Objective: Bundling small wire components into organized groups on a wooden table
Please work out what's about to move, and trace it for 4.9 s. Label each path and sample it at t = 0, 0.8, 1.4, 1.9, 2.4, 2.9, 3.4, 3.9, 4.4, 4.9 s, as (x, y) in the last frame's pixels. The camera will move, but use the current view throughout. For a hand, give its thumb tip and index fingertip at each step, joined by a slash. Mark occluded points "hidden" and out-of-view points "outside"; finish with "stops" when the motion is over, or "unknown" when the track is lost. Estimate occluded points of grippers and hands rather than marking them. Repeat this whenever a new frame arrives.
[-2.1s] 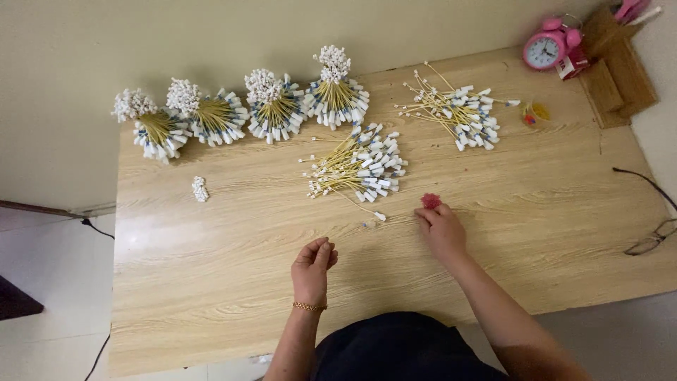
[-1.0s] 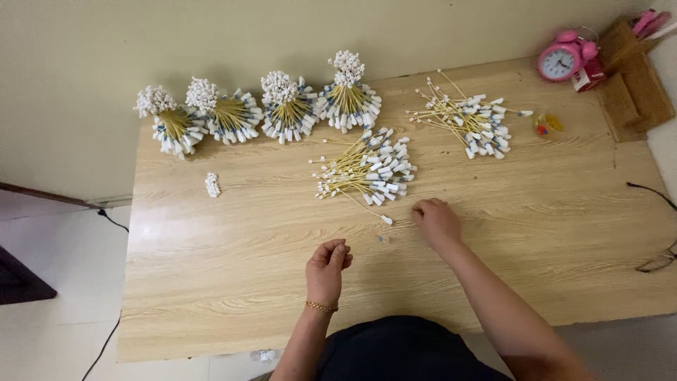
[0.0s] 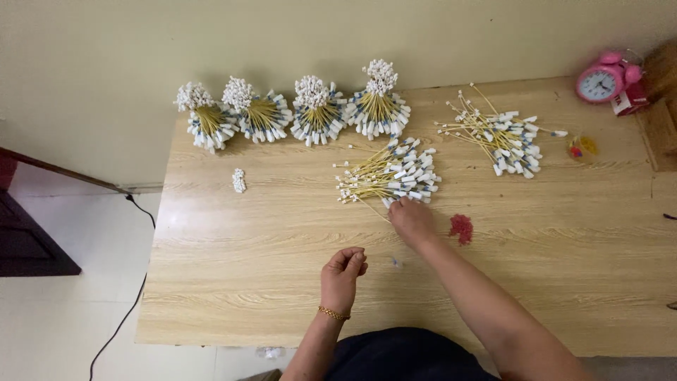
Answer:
yellow wire with white connectors: (378, 256) (378, 222) (383, 222) (384, 228) (386, 230) (384, 267) stops
yellow wire with white connectors: (374, 210) (374, 210) (374, 210) (374, 210) (374, 210) (382, 214) (378, 240) (376, 236) (384, 239) (397, 228)
left hand: (360, 255)/(361, 251) (372, 221)/(366, 209) (378, 221)/(369, 205) (380, 229)/(371, 207) (381, 230)/(373, 200) (359, 254)/(351, 237) (346, 224)/(342, 213) (351, 239)/(348, 234) (357, 237)/(358, 233) (388, 232)/(387, 227)
right hand: (388, 212)/(397, 213) (390, 227)/(386, 216) (391, 219)/(390, 218) (389, 231)/(388, 226) (391, 235)/(387, 227) (390, 241)/(390, 234) (400, 245)/(401, 239) (467, 255)/(472, 247) (461, 246)/(464, 246) (427, 236)/(426, 228)

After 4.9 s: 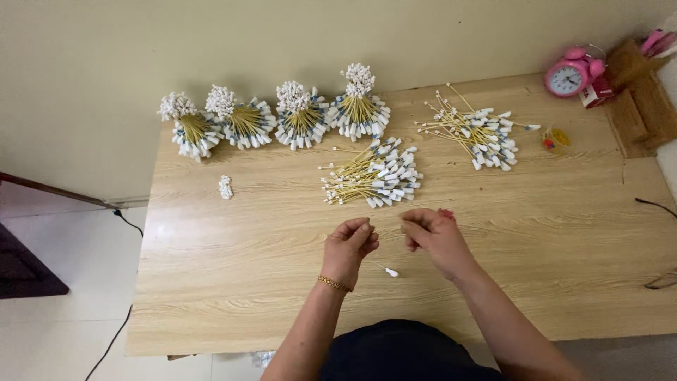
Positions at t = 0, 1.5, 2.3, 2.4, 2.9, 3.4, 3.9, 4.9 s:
yellow wire with white connectors: (376, 222) (379, 225) (377, 228) (376, 230) (357, 261) (366, 263) stops
yellow wire with white connectors: hidden hidden hidden hidden hidden hidden (354, 193) (372, 209)
left hand: (368, 227)/(367, 222) (377, 226)/(370, 207) (378, 233)/(376, 211) (373, 232)/(374, 211) (330, 253)/(328, 250) (340, 200)/(338, 191) (341, 190)/(340, 189) (357, 217)/(359, 212)
right hand: (404, 227)/(403, 221) (380, 226)/(380, 220) (384, 236)/(380, 228) (380, 235)/(376, 227) (439, 238)/(449, 231) (447, 233)/(452, 233) (450, 229)/(457, 231) (399, 215)/(398, 208)

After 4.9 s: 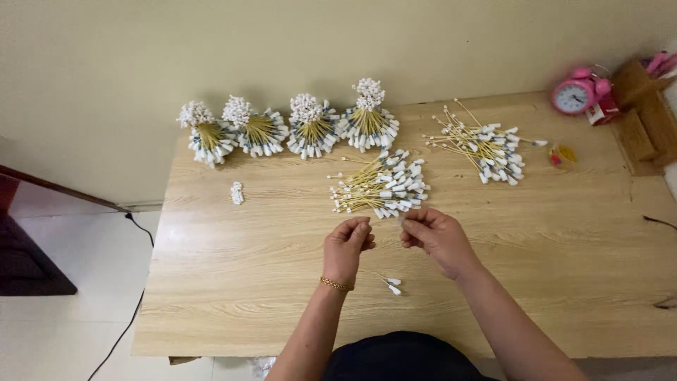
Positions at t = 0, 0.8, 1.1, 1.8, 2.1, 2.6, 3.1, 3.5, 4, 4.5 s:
yellow wire with white connectors: (379, 217) (381, 215) (384, 205) (389, 199) (387, 198) (359, 187) (344, 179) (351, 201) (385, 237) (386, 244)
left hand: (364, 225)/(366, 220) (377, 221)/(370, 208) (381, 215)/(374, 200) (382, 212)/(377, 191) (384, 208)/(381, 186) (366, 200)/(366, 176) (355, 196)/(360, 175) (358, 217)/(364, 201) (340, 163)/(343, 157) (351, 189)/(346, 179)
right hand: (405, 223)/(404, 217) (391, 226)/(389, 215) (391, 212)/(390, 207) (388, 214)/(388, 204) (388, 209)/(389, 201) (372, 204)/(369, 195) (354, 196)/(354, 190) (362, 217)/(361, 213) (383, 246)/(381, 240) (457, 247)/(466, 244)

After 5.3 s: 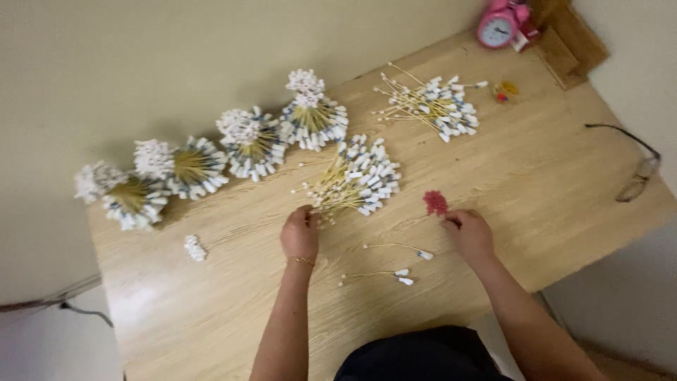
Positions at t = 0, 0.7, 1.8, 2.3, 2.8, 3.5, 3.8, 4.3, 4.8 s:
yellow wire with white connectors: (333, 210) (333, 204) (351, 246) (355, 252) (354, 251) (359, 261) (359, 259) (379, 266) (379, 266)
left hand: (316, 216)/(312, 208) (316, 213)/(313, 207) (349, 242)/(338, 226) (353, 244)/(343, 226) (351, 245)/(342, 225) (359, 260)/(351, 235) (349, 259)/(344, 248) (337, 226)/(333, 221) (317, 232)/(322, 229)
right hand: (446, 220)/(449, 215) (429, 211)/(430, 205) (357, 245)/(359, 241) (356, 248)/(356, 244) (358, 252)/(355, 246) (363, 263)/(362, 258) (373, 256)/(370, 252) (445, 229)/(443, 223) (457, 224)/(451, 221)

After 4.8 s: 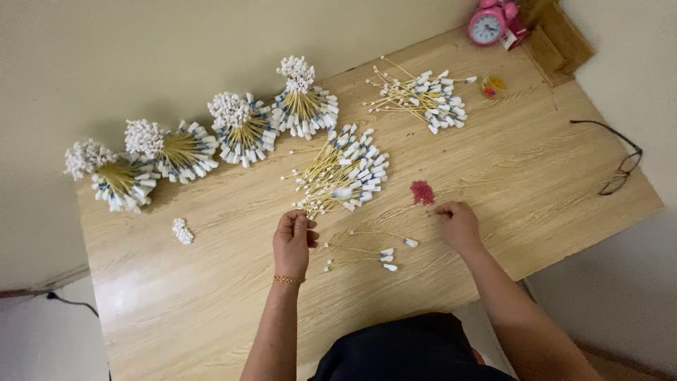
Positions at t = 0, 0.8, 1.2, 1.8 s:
yellow wire with white connectors: (323, 203) (340, 224) stops
left hand: (302, 217)/(307, 215) (326, 231)/(327, 227) (335, 227)/(334, 219) (336, 226)/(331, 213)
right hand: (441, 216)/(436, 213) (417, 215)/(422, 212) (360, 223)/(356, 219) (346, 228)/(344, 221)

